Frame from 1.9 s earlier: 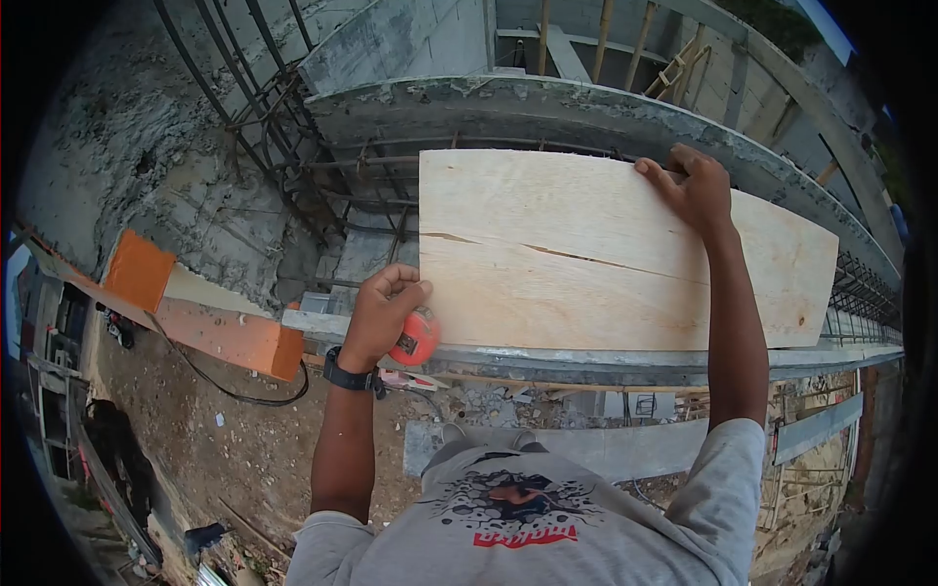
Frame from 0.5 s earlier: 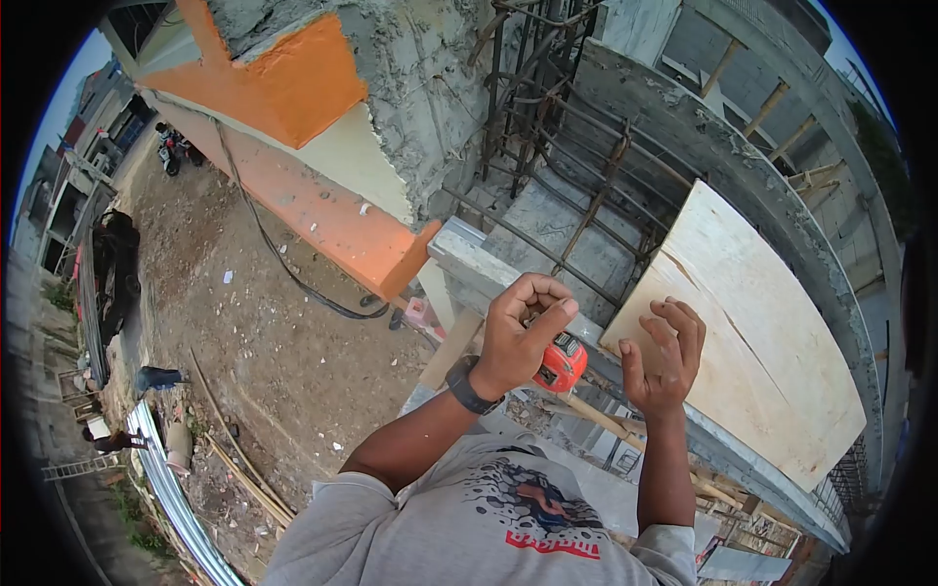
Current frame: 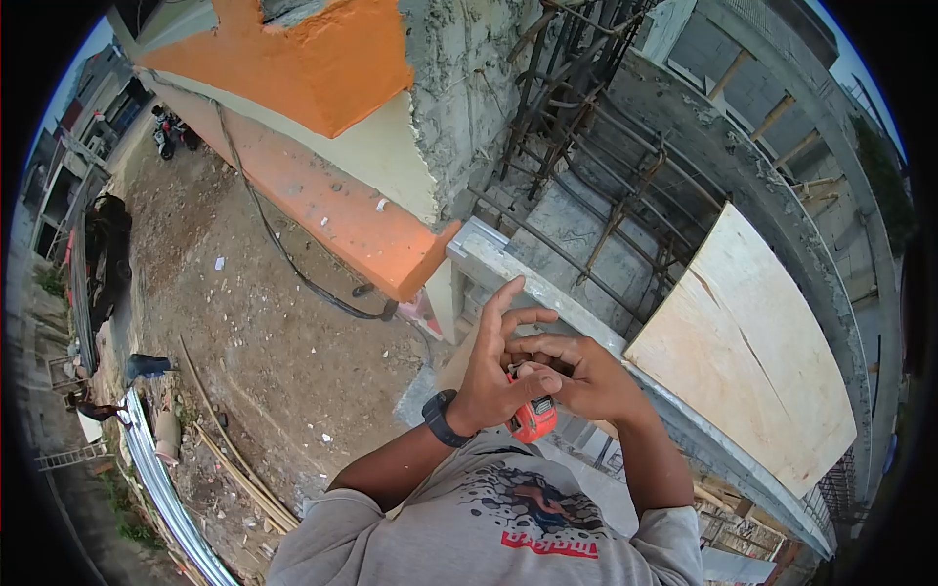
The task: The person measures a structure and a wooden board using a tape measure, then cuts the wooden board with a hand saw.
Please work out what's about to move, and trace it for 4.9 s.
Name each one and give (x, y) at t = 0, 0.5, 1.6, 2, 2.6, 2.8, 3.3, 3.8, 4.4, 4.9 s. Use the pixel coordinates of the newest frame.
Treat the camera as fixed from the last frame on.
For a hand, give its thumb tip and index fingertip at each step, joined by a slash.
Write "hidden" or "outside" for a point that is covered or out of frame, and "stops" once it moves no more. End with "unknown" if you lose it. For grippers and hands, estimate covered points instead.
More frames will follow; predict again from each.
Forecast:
orange tape measure: (531, 416) (469, 424) (533, 374) (529, 372) (530, 369) (529, 369) (526, 371) (511, 368) (526, 372) (527, 369)
left hand: (553, 377)/(517, 282) (459, 373)/(467, 370) (489, 331)/(513, 338) (490, 330)/(512, 334) (492, 325)/(514, 331) (493, 326)/(513, 331) (494, 328)/(511, 335) (490, 327)/(511, 321) (495, 329)/(513, 330) (493, 325)/(514, 333)
right hand: (526, 371)/(514, 360) (444, 273)/(454, 262) (444, 266)/(455, 250) (451, 275)/(464, 257) (451, 274)/(461, 253) (449, 274)/(462, 255) (453, 270)/(458, 251) (454, 272)/(451, 261) (457, 265)/(458, 247) (451, 272)/(456, 251)

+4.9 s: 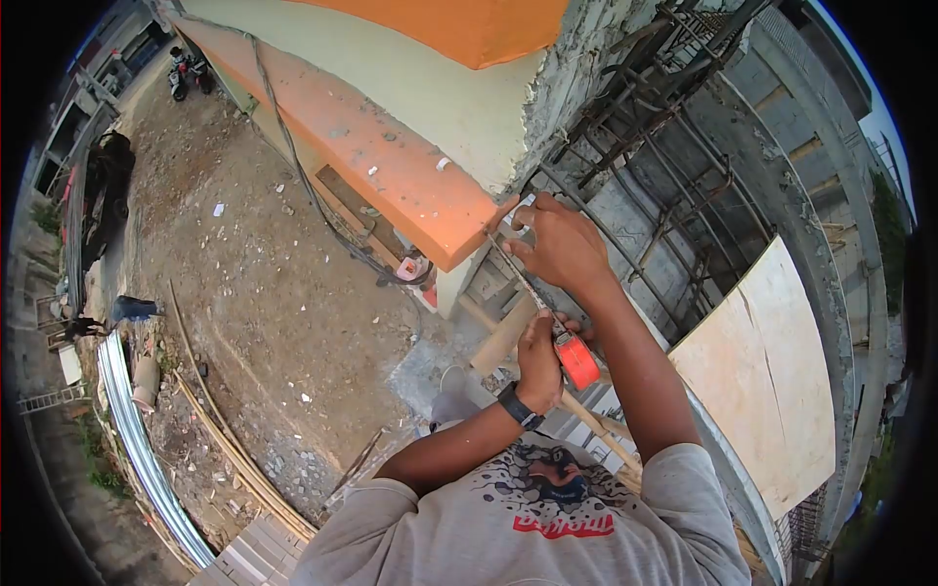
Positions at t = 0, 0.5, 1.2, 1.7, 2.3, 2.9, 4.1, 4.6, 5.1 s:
orange tape measure: (575, 359) (573, 360) (683, 348) (726, 238) (716, 245) (710, 235) (709, 251) (710, 259) (705, 264)
left hand: (543, 310)/(563, 320) (543, 311)/(561, 322) (737, 315)/(715, 321) (773, 262)/(744, 242) (758, 256)/(749, 256) (751, 248)/(751, 250) (746, 259)/(749, 265) (741, 265)/(744, 267) (734, 263)/(738, 262)
right hand: (513, 248)/(520, 227) (510, 242)/(518, 222) (787, 335)/(786, 335) (785, 326)/(798, 316) (782, 320)/(791, 311) (779, 318)/(787, 309) (776, 323)/(780, 321) (773, 328)/(776, 330) (771, 332)/(774, 335)

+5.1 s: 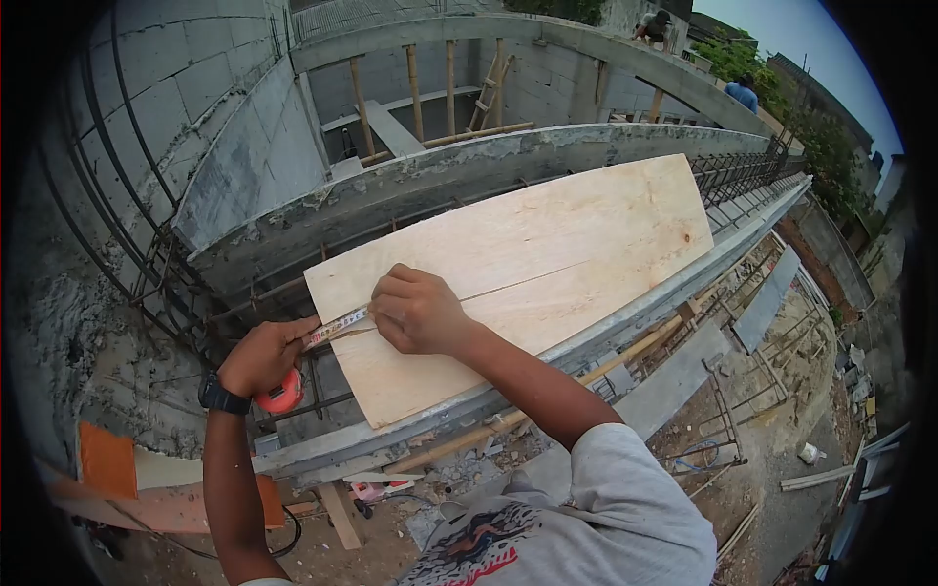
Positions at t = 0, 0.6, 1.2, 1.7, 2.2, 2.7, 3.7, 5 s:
orange tape measure: (278, 391) (281, 395) (294, 422) (308, 413) (305, 404) (302, 396) stops
cracked plywood board: (520, 275) (520, 275) (520, 275) (520, 275) (520, 275) (495, 270) (462, 184) (461, 183)
hand saw with wooden handle: hidden hidden hidden hidden hidden hidden (516, 311) (582, 256)
left hand: (305, 340)/(318, 323) (304, 344)/(321, 321) (316, 369)/(280, 313) (331, 369)/(314, 365) (317, 339)/(328, 338) (358, 340)/(351, 326) (335, 315)/(328, 313) (339, 302)/(333, 293)
right hand: (381, 315)/(382, 314) (381, 318)/(382, 315) (390, 284)/(389, 276) (445, 274)/(447, 270) (588, 278)/(584, 276) (609, 284)/(603, 279) (598, 293)/(570, 285) (657, 329)/(642, 285)

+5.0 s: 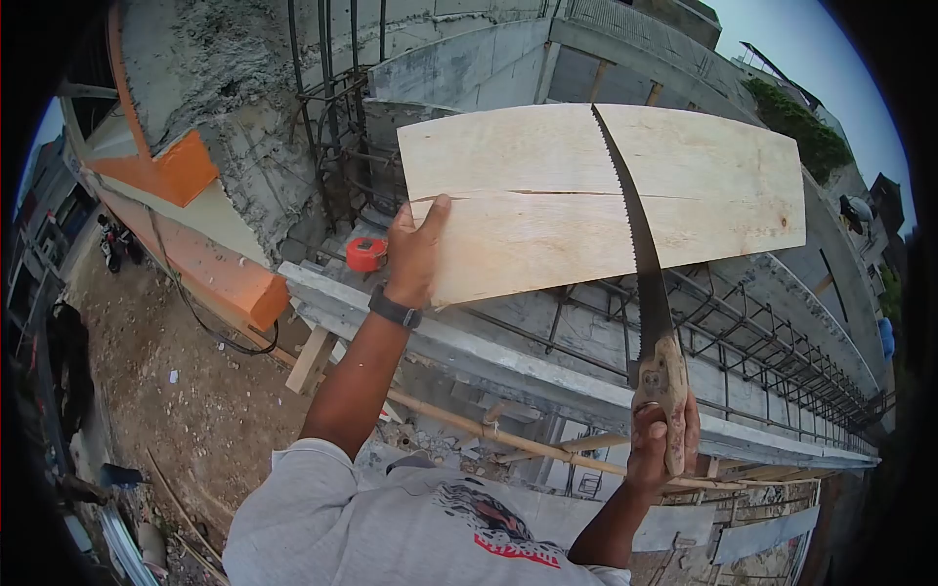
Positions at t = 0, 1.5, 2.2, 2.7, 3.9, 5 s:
cracked plywood board: (608, 195) (597, 287) (648, 321) stops
hand saw with wooden handle: (655, 315) (483, 351) (528, 347) (527, 337) (532, 328) (526, 352)
left hand: (447, 196)/(449, 191) (469, 201)/(446, 194) (544, 195)/(517, 186) (548, 198)/(517, 182) (540, 186)/(515, 179) (542, 172)/(519, 185)
right hand: (664, 425)/(685, 387) (459, 436)/(493, 414) (491, 437)/(531, 418) (485, 427)/(524, 410) (490, 416)/(530, 400) (483, 442)/(524, 426)

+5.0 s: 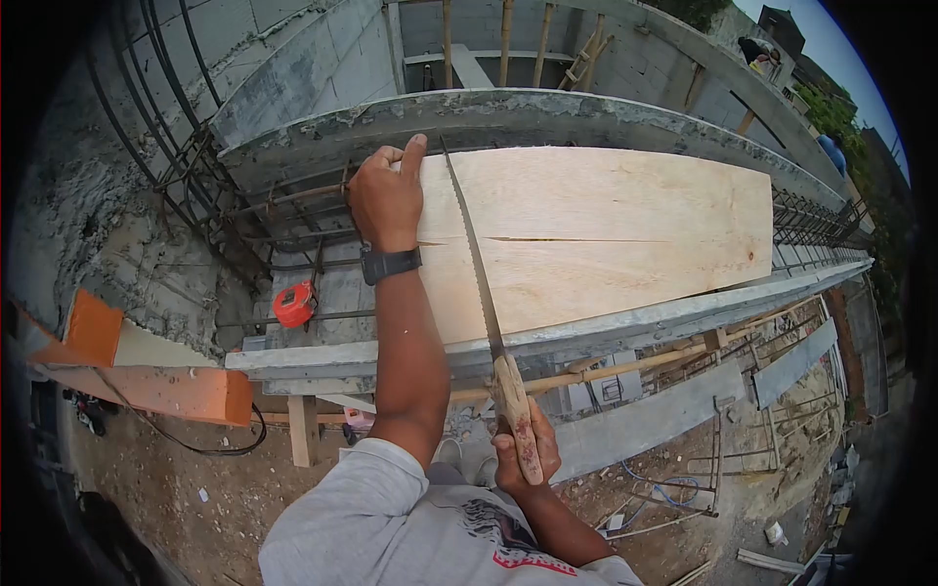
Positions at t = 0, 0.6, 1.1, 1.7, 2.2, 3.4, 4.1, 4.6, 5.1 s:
cracked plywood board: (594, 239) (580, 248) (629, 246) (653, 184) (606, 274) (594, 279) (595, 280) (576, 251) (568, 263)
hand saw with wooden handle: (492, 330) (503, 347) (551, 356) (490, 395) (512, 372) (496, 382) (515, 384) (479, 304) (485, 322)
left hand: (422, 139)/(405, 162) (444, 164)/(391, 138) (462, 122)/(419, 88) (319, 197)/(307, 173) (413, 228)/(390, 207) (431, 189)/(417, 224) (430, 182)/(415, 222) (394, 146)/(379, 189) (400, 170)/(388, 204)
right hand: (496, 436)/(527, 401) (497, 463)/(536, 424) (544, 481)/(592, 429) (509, 497)/(552, 461) (519, 450)/(546, 416) (495, 469)/(517, 433) (514, 470)/(543, 429) (499, 410)/(533, 364) (500, 439)/(531, 390)

